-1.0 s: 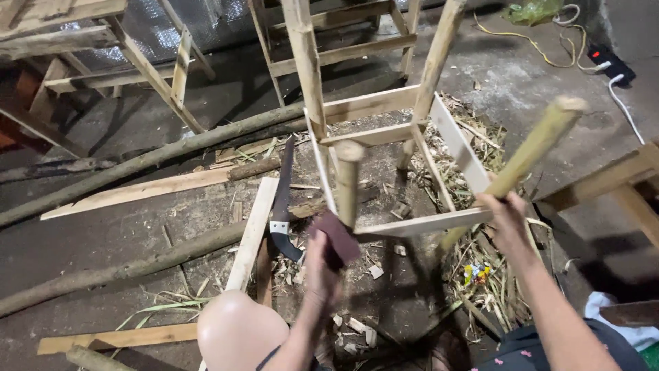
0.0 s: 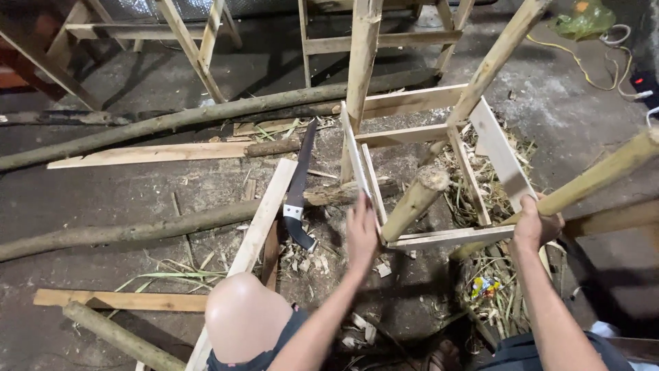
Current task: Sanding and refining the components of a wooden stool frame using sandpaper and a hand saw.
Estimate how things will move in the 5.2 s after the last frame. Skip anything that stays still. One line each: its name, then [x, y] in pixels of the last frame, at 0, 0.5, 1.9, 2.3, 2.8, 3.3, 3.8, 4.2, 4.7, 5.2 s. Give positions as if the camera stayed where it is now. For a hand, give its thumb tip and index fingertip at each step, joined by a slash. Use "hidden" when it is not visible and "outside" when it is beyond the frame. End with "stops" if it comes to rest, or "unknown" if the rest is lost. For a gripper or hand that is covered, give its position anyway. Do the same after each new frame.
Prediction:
maroon sandpaper piece: [366, 206] [356, 196] [337, 120] [336, 114] [338, 125] [342, 153] [351, 191] [354, 191] [351, 198] [361, 208]
left hand: [372, 210]/[362, 189] [368, 204]/[355, 186] [347, 125]/[338, 115] [343, 114]/[339, 112] [340, 124]/[340, 126] [347, 151]/[353, 164] [357, 197]/[360, 200] [360, 195]/[367, 203] [368, 196]/[354, 188] [376, 209]/[367, 207]
right hand: [525, 199]/[530, 195] [520, 198]/[527, 194] [510, 196]/[520, 194] [510, 192]/[521, 191] [512, 192]/[522, 192] [515, 196]/[523, 195] [515, 197]/[521, 198] [516, 199]/[526, 198] [511, 192]/[523, 197] [511, 191]/[524, 194]

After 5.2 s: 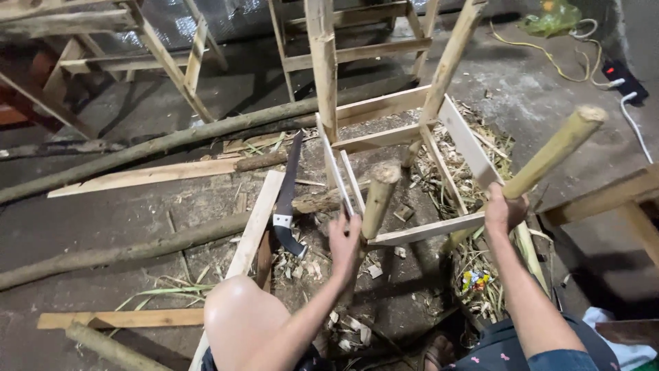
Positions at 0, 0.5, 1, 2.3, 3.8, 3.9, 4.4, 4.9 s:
maroon sandpaper piece: [346, 214] [353, 228] [358, 243] [348, 221] [322, 149] [316, 133] [336, 200] [346, 222]
left hand: [359, 213]/[353, 213] [357, 235]/[353, 219] [364, 253]/[358, 231] [354, 229]/[351, 217] [330, 149]/[327, 140] [323, 133]/[322, 127] [343, 204]/[339, 193] [351, 229]/[346, 215]

